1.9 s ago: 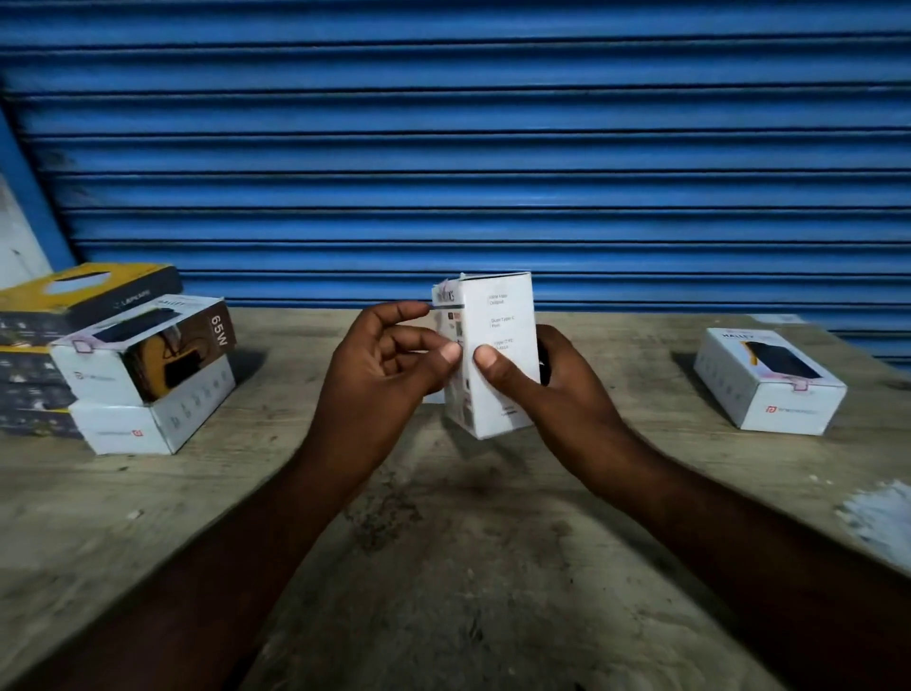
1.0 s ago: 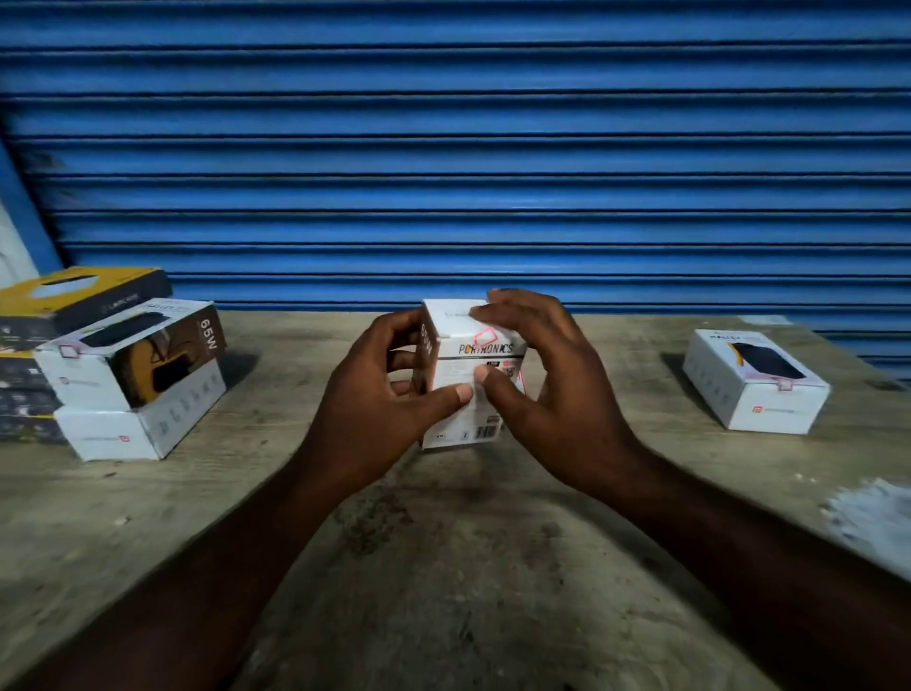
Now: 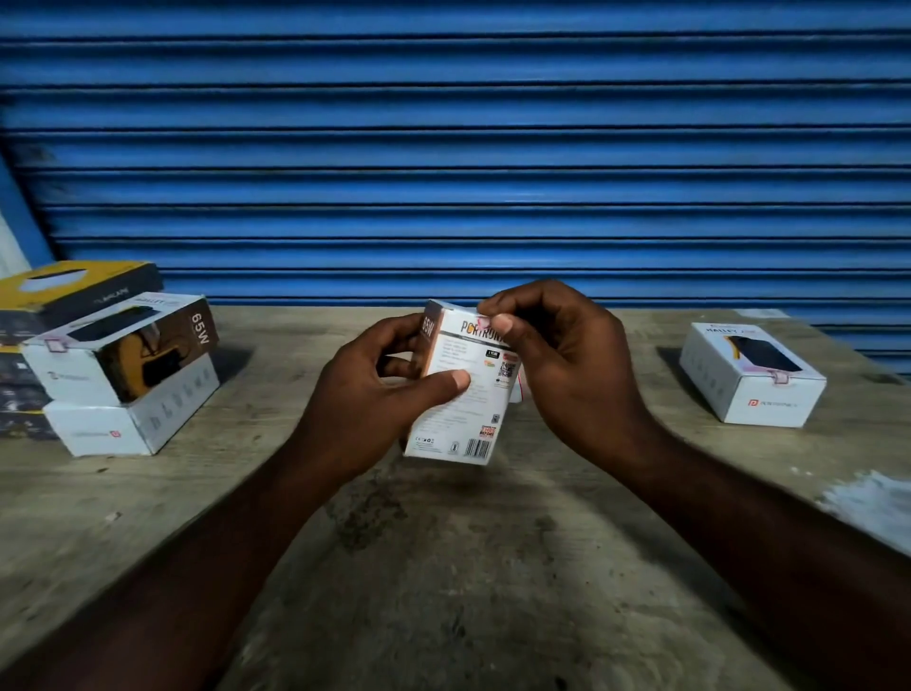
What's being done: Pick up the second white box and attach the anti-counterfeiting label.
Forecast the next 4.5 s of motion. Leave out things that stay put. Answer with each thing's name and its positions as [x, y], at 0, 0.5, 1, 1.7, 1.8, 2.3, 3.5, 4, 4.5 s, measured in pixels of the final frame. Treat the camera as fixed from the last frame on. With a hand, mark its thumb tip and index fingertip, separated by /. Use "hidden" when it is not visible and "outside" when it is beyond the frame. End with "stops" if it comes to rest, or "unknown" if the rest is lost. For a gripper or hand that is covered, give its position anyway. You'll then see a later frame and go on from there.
small red-bordered label: [483, 322] [486, 321] [492, 303] [484, 327] [485, 327] [488, 327] [491, 335] [477, 325] [479, 330]
left hand: [463, 377]/[439, 320] [463, 376]/[436, 320] [455, 372]/[435, 325] [462, 377]/[446, 323] [468, 378]/[451, 322] [459, 380]/[450, 325] [464, 392]/[454, 322] [445, 353]/[465, 321] [455, 359]/[466, 312]
right hand: [499, 318]/[493, 313] [500, 317]/[499, 313] [504, 298]/[500, 297] [490, 310]/[480, 318] [493, 315]/[483, 321] [489, 320]/[483, 323] [490, 357]/[484, 297] [478, 346]/[482, 296] [473, 334]/[483, 292]

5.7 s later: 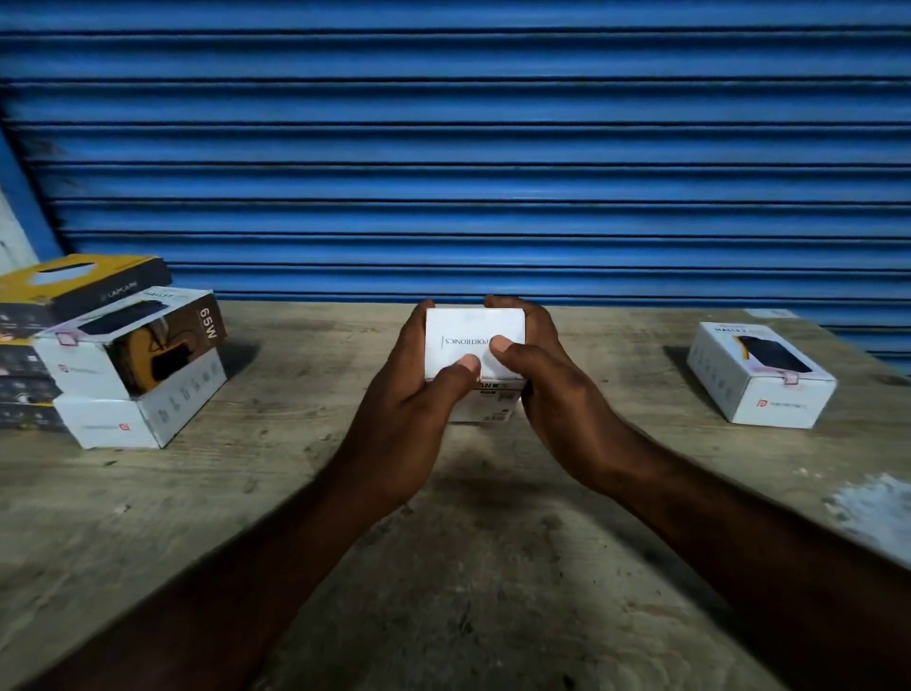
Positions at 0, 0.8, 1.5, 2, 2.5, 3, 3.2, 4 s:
white Portronics power bank box: [475, 362] [466, 370] [467, 378] [480, 379] [471, 357] [484, 352] [490, 360] [610, 366]
small red-bordered label: hidden [446, 321] [455, 330] [469, 328] [430, 291] hidden hidden hidden
left hand: [466, 359]/[447, 297] [438, 320]/[380, 242] [452, 320]/[409, 271] [437, 358]/[420, 284] [414, 337]/[412, 335] [449, 357]/[456, 333] [438, 370]/[438, 342] [577, 355]/[572, 359]
right hand: [486, 349]/[479, 305] [460, 333]/[461, 294] [468, 357]/[465, 308] [486, 334]/[473, 318] [498, 326]/[479, 326] [522, 314]/[503, 324] [511, 349]/[523, 326] [611, 325]/[636, 345]

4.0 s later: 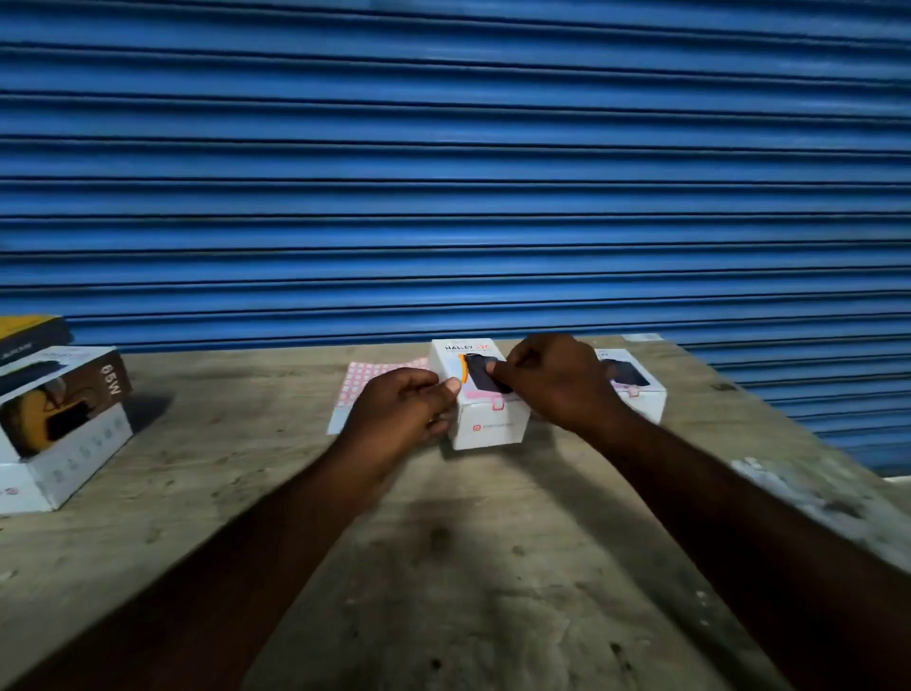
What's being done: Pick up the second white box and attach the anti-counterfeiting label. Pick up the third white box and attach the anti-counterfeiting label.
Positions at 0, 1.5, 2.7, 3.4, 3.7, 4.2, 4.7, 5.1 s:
white Portronics power bank box: [480, 393] [582, 394] stops
white Portronics power bank box: [54, 402] [54, 402] outside [30, 380] [240, 360] [399, 369] [382, 385] [369, 393]
small red-bordered label: hidden hidden outside [69, 399] [274, 370] [408, 365] [399, 385] [398, 387]
left hand: [456, 386]/[455, 389] [564, 374]/[555, 387] outside [87, 406]/[58, 398] [260, 361]/[248, 373] [373, 348]/[398, 357] [376, 369]/[394, 372] [366, 373]/[379, 379]
right hand: [484, 358]/[508, 373] [600, 361]/[609, 357] [39, 432]/[52, 391] [117, 413]/[157, 351] [292, 386]/[321, 337] [408, 384]/[430, 343] [411, 389]/[415, 371] [414, 383]/[413, 383]

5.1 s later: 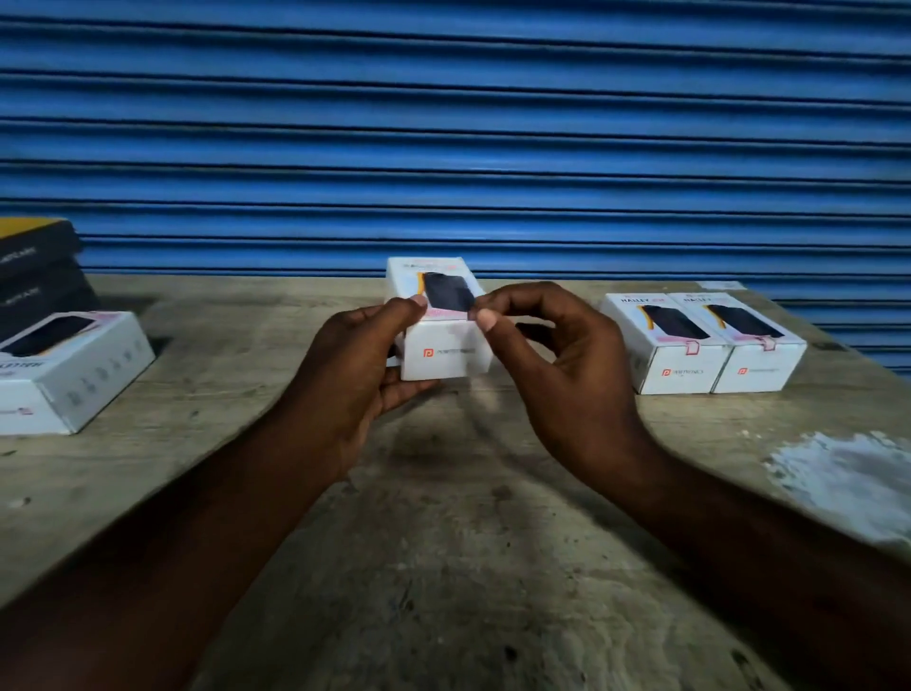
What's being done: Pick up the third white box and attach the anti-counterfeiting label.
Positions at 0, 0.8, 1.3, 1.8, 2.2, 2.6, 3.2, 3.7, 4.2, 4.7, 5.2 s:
white Portronics power bank box: [438, 318] [451, 330] [452, 332] [454, 334] [457, 335] [463, 336] [464, 324] [468, 318] [489, 327] [492, 335] [478, 339]
small red-bordered label: [475, 313] [472, 341] [475, 345] [472, 348] [476, 349] [483, 349] [481, 338] [487, 354] [493, 368] [501, 364] [485, 367]
left hand: [420, 300]/[434, 309] [438, 310]/[449, 324] [440, 308]/[446, 323] [445, 309]/[454, 324] [448, 312]/[458, 328] [449, 319]/[434, 324] [447, 323]/[439, 323] [449, 333]/[426, 308] [459, 343]/[453, 319] [476, 341]/[460, 326] [456, 342]/[444, 330]
right hand: [483, 314]/[483, 314] [479, 336]/[465, 316] [484, 339]/[477, 334] [480, 349]/[473, 344] [481, 348]/[477, 338] [481, 349]/[472, 300] [475, 337]/[487, 328] [476, 355]/[496, 326] [497, 340]/[497, 340] [496, 322]/[496, 361] [501, 326]/[493, 360]

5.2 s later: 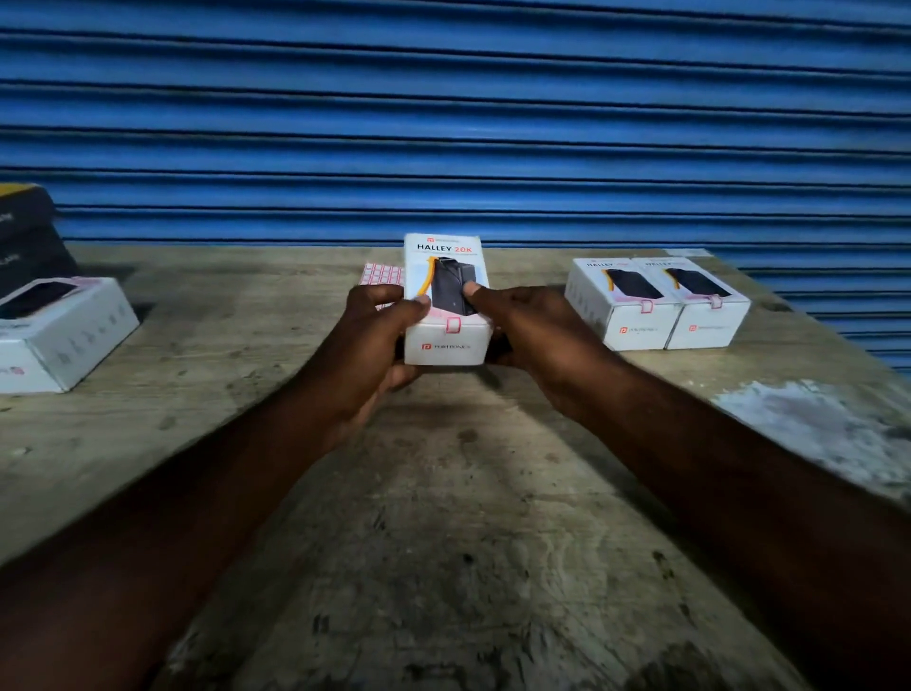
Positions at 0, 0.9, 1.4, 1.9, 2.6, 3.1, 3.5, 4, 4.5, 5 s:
white Portronics power bank box: [447, 299] [430, 283] [425, 273] [445, 278] [460, 297] [443, 313] [449, 314] [446, 315] [437, 314] [426, 316]
small red-bordered label: [453, 325] [443, 307] [430, 315] [451, 313] hidden hidden hidden hidden hidden hidden
small red-bordered label: hidden hidden hidden hidden [424, 225] [431, 237] [443, 258] [455, 256] [453, 253] [456, 262]
left hand: [424, 301]/[414, 292] [441, 279]/[421, 279] [436, 271]/[400, 268] [408, 291]/[412, 272] [425, 297]/[405, 252] [425, 300]/[411, 282] [435, 313]/[422, 258] [451, 289]/[422, 248] [440, 287]/[412, 245] [424, 287]/[409, 232]
right hand: [466, 286]/[460, 318] [457, 297]/[443, 254] [443, 318]/[451, 251] [447, 289]/[483, 268] [453, 283]/[466, 266] [488, 289]/[481, 249] [460, 285]/[476, 233] [460, 261]/[454, 246] [470, 252]/[463, 251] [470, 258]/[466, 253]

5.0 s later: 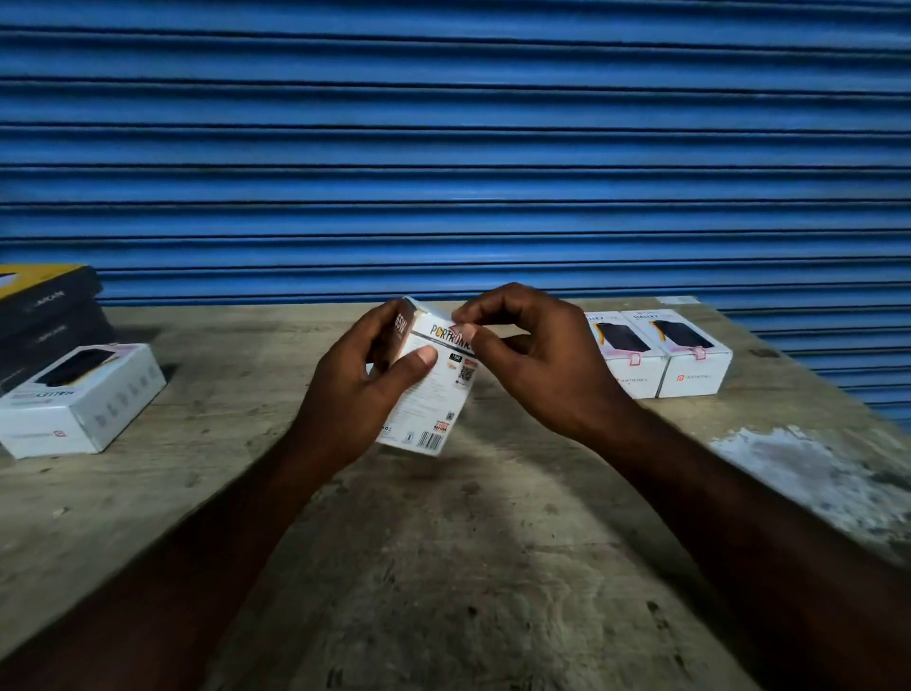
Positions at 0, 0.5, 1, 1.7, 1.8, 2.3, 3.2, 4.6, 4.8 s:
white Portronics power bank box: [430, 378] [432, 381] [430, 375] [439, 381] [439, 381] [439, 379] [452, 384] [461, 393] [460, 391]
small red-bordered label: [455, 331] [463, 341] [463, 336] [471, 337] [472, 337] [472, 340] [477, 349] [465, 369] [460, 368]
left hand: [428, 353]/[414, 302] [433, 360]/[417, 307] [427, 353]/[410, 296] [438, 361]/[421, 304] [439, 362]/[421, 307] [446, 369]/[417, 313] [454, 389]/[437, 310] [447, 395]/[430, 342] [444, 393]/[428, 341]
right hand: [468, 327]/[464, 322] [470, 340]/[466, 330] [470, 335]/[465, 330] [467, 340]/[471, 327] [467, 340]/[471, 328] [465, 344]/[470, 333] [473, 355]/[466, 342] [454, 333]/[438, 347] [449, 348]/[432, 351]

